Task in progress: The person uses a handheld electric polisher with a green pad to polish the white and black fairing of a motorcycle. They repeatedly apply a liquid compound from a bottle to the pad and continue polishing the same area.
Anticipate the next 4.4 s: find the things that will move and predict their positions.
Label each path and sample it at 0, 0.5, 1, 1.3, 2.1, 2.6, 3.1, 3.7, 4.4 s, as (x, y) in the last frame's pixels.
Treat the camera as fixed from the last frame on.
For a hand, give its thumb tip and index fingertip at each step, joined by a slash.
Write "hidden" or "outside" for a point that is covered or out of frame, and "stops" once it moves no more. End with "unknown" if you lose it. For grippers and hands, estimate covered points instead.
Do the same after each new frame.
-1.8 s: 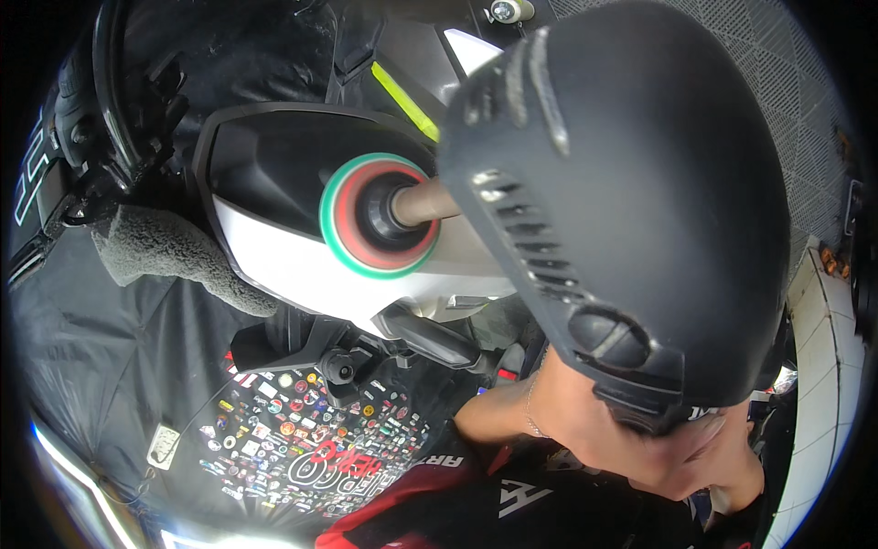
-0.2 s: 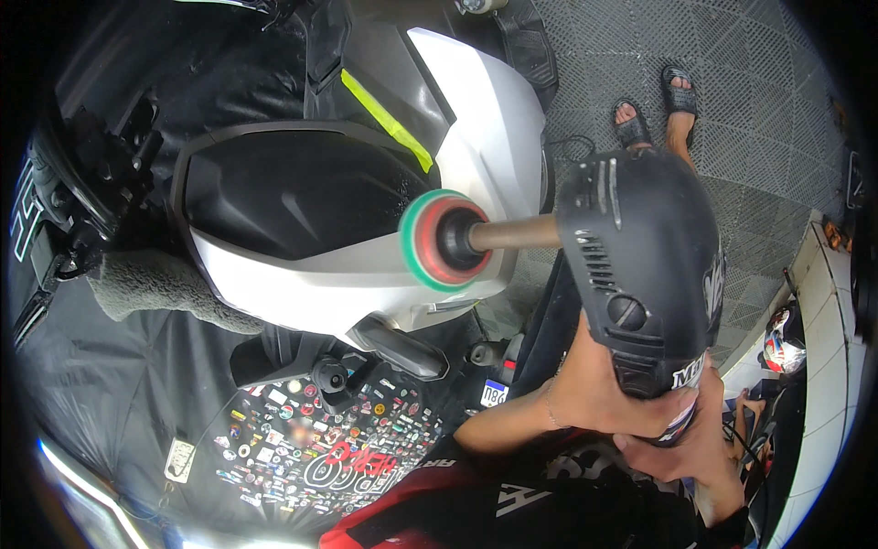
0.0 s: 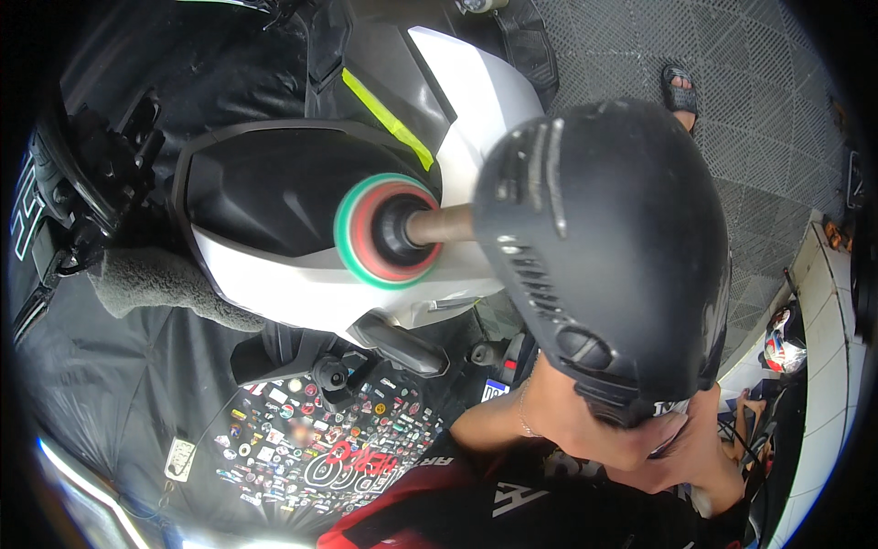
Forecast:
black electric polisher: (610, 261) (669, 289) (689, 263) (681, 257) (671, 272) (671, 299) (674, 269) (649, 153) (620, 179)
green and red polishing pad: (388, 231) (490, 266) (508, 300) (500, 303) (496, 248) (439, 236) (462, 242) (496, 227) (486, 225)
metal extension shaft: (442, 225) (562, 257) (584, 268) (573, 269) (562, 247) (529, 254) (545, 243) (544, 196) hidden
left hand: (652, 430)/(662, 330) (699, 404)/(696, 317) (733, 341)/(723, 274) (735, 341)/(726, 270) (701, 369)/(700, 300) (667, 373)/(683, 385) (700, 370)/(703, 288) (753, 205)/(707, 128) (755, 250)/(708, 142)
right hand: (615, 459)/(650, 335) (649, 452)/(689, 338) (709, 412)/(723, 306) (715, 402)/(720, 298) (672, 414)/(698, 315) (624, 452)/(652, 360) (674, 416)/(697, 329) (741, 285)/(725, 165) (759, 275)/(702, 156)

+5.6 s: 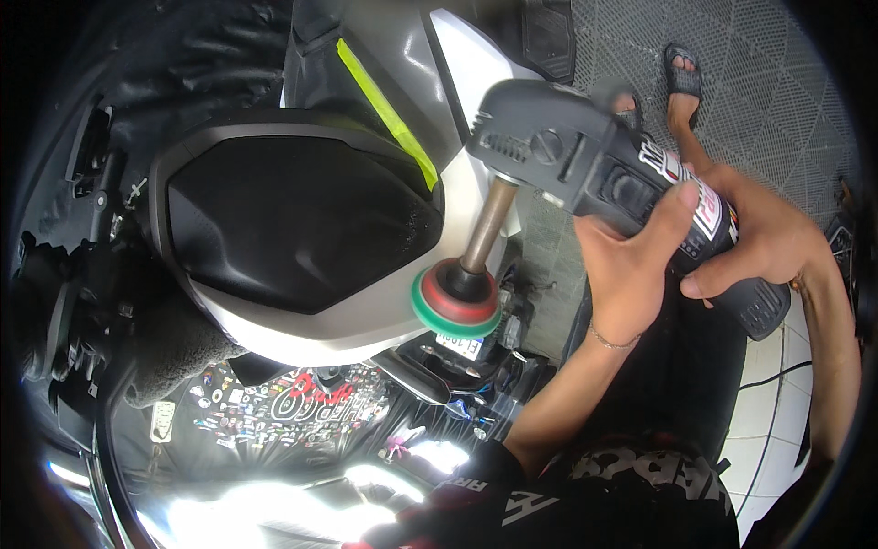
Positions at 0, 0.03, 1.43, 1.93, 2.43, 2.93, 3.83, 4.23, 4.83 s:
black electric polisher: (597, 167) (600, 172) (660, 362) (641, 502) (577, 476) (490, 416) (317, 367) (335, 311) (417, 178)
green and red polishing pad: (457, 298) (461, 303) (540, 336) (623, 505) (525, 459) (444, 381) (337, 367) (368, 344) (444, 208)
metal extension shaft: (490, 225) (494, 229) (613, 338) (638, 499) (563, 468) (452, 431) (328, 365) (350, 323) (433, 195)
left hand: (688, 186)/(661, 150) (689, 194)/(663, 159) (638, 399)/(658, 350) (583, 518)/(602, 532) (557, 455)/(565, 478) (481, 391)/(480, 387) (330, 368)/(329, 364) (349, 332)/(351, 325) (427, 198)/(430, 191)
right hand: (697, 294)/(686, 227) (697, 297)/(685, 228) (639, 400)/(678, 329) (617, 506)/(656, 494) (557, 473)/(585, 474) (477, 426)/(483, 422) (331, 374)/(314, 362) (339, 326)/(334, 299) (416, 191)/(414, 165)

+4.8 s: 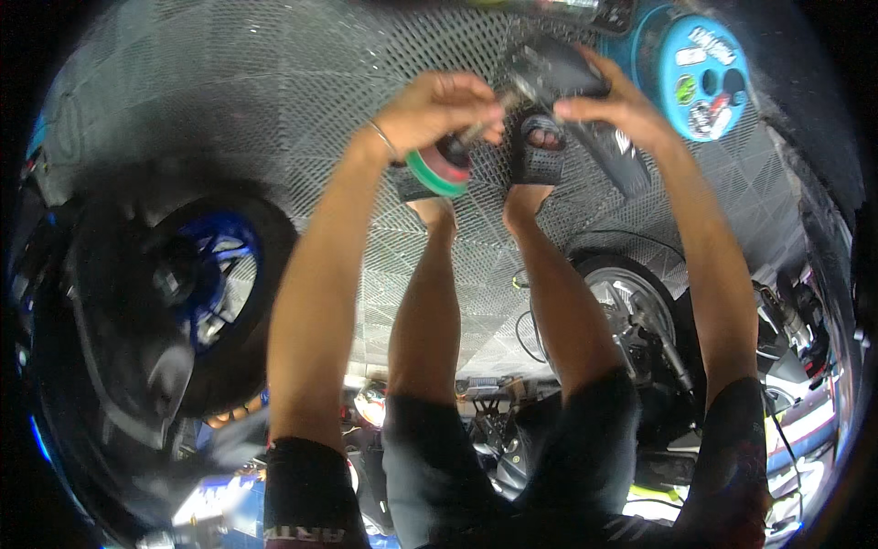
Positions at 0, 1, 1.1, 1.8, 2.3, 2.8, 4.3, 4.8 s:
black electric polisher: (565, 85) outside outside (511, 3) (494, 16) (482, 12) (482, 47) (475, 50)
green and red polishing pad: (439, 167) (416, 59) (420, 59) (442, 95) (432, 112) (421, 106) (419, 128) (417, 132)
metal extension shaft: (483, 121) (457, 33) (456, 38) (457, 83) (464, 82) (453, 74) (461, 101) (457, 104)
left hand: (502, 128)/(502, 113) (461, 48)/(454, 26) (452, 49)/(453, 29) (465, 101)/(478, 81) (460, 94)/(466, 89) (453, 95)/(467, 82) (458, 113)/(468, 109) (462, 122)/(461, 115)
right hand: (557, 115)/(575, 53) (538, 51)/outside (540, 54)/outside (528, 73)/(515, 3) (517, 82)/(522, 16) (501, 75)/(513, 21) (516, 104)/(503, 44) (511, 104)/(497, 46)

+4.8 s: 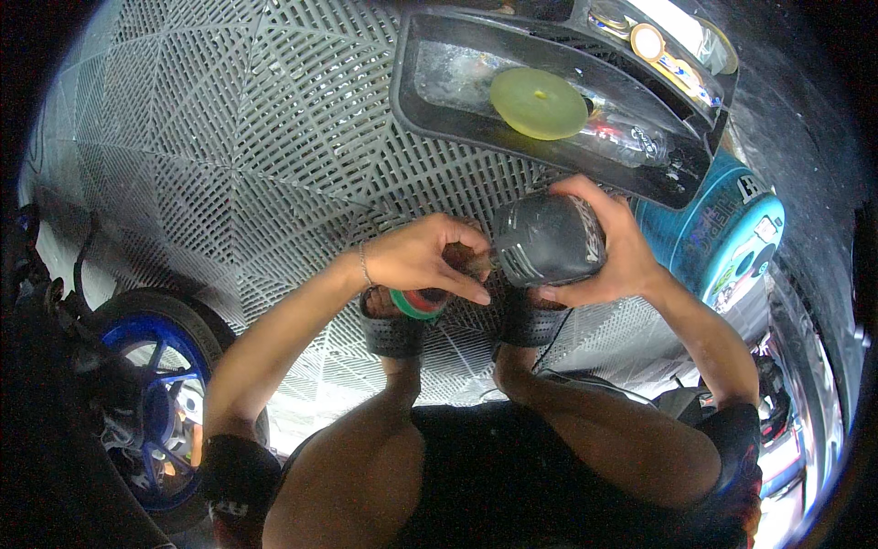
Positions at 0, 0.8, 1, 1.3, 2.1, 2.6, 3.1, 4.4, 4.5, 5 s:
black electric polisher: (549, 242) (535, 232) (518, 211) (587, 223) stops
green and red polishing pad: (417, 299) (343, 289) (367, 220) (511, 311) (463, 289) (496, 294) (496, 311) (533, 281) (513, 269) (463, 281)
metal extension shaft: (476, 266) (414, 273) (357, 180) (425, 297) (433, 177) (514, 158) (504, 176) (547, 165) (556, 160) (454, 164)
left hand: (480, 300)/(477, 280) (422, 279)/(428, 274) (384, 190)/(376, 198) (502, 360)/(444, 350) (474, 138)/(466, 96) (504, 181)/(536, 134) (479, 146)/(547, 117) (550, 206)/(578, 180) (560, 227)/(553, 186) (480, 209)/(483, 186)
right hand: (552, 291)/(553, 199) (539, 279)/(538, 191) (524, 255)/(536, 175) (495, 371)/(444, 218) (449, 315)/(438, 260) (505, 324)/(448, 237) (497, 348)/(451, 267) (522, 311)/(488, 210) (509, 303)/(494, 203) (446, 330)/(438, 267)

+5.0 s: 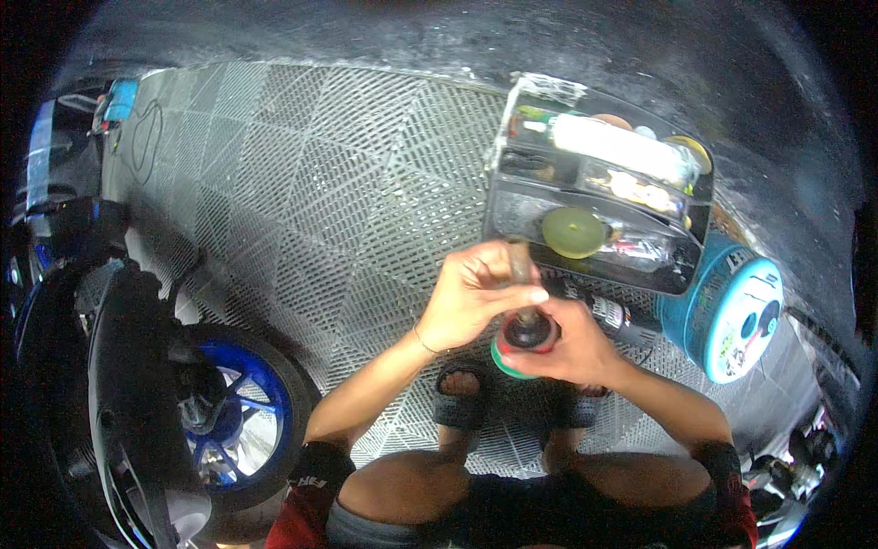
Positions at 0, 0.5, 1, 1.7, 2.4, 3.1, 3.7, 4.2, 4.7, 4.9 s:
black electric polisher: (601, 310) (601, 310) (601, 310) (601, 310) (552, 311) (540, 313) (545, 315) (544, 325) outside hidden
green and red polishing pad: (524, 342) (537, 355) (540, 350) (532, 327) (484, 339) (475, 334) (483, 333) (478, 346) outside outside
metal extension shaft: (521, 274) (528, 279) (525, 206) (524, 167) (524, 167) (524, 167) (524, 167) hidden hidden hidden
left hand: (534, 293)/(536, 281) (541, 289)/(558, 254) (541, 212)/(539, 204) (536, 354)/(533, 288) (467, 318)/(489, 316) (457, 314)/(476, 306) (466, 308)/(484, 303) (454, 317)/(477, 313) outside unknown
right hand: (512, 369)/(509, 335) (525, 370)/(522, 335) (523, 371)/(525, 332) (563, 329)/(546, 328) (563, 349)/(578, 298) (552, 348)/(561, 312) (558, 344)/(567, 312) (562, 361)/(569, 316) outside unknown

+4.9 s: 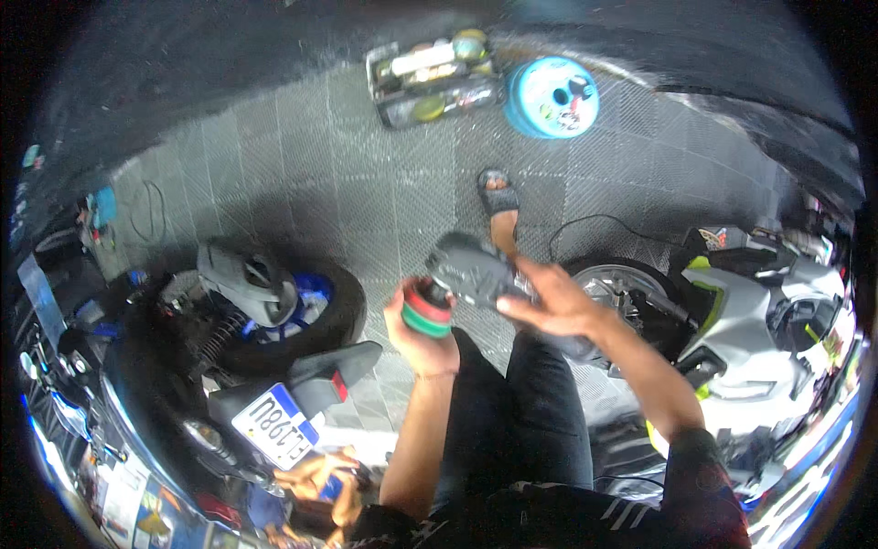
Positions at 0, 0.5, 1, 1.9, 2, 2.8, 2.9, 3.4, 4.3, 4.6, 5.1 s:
black electric polisher: (480, 274) (539, 491) (584, 511) (604, 462) (604, 463) (629, 456) (630, 455) (602, 455) (596, 452) (594, 451) (587, 452)
green and red polishing pad: (428, 309) (468, 489) (577, 497) (603, 439) (602, 442) (630, 438) (630, 440) (618, 435) (594, 424) (595, 434) (586, 429)
squeeze bottle of cream compound: hidden hidden hidden (683, 325) (682, 324) (673, 480) (664, 481) (689, 458) (713, 450) (687, 429) (683, 337)
left hand: (390, 293)/(415, 278) (476, 518)/(481, 474) (546, 528)/(566, 501) (597, 472)/(598, 454) (598, 473)/(598, 455) (617, 463)/(629, 443) (617, 463)/(630, 443) (593, 465)/(599, 444) (580, 459)/(580, 445) (584, 464)/(591, 438) (580, 462)/(581, 441)
right hand: (498, 308)/(508, 270) (520, 507)/(534, 472) (565, 531)/(580, 504) (695, 324)/(686, 316) (694, 322)/(687, 314) (669, 483)/(678, 474) (661, 483)/(670, 474) (691, 465)/(696, 450) (716, 459)/(722, 442) (692, 430)/(692, 417) (692, 338)/(686, 330)

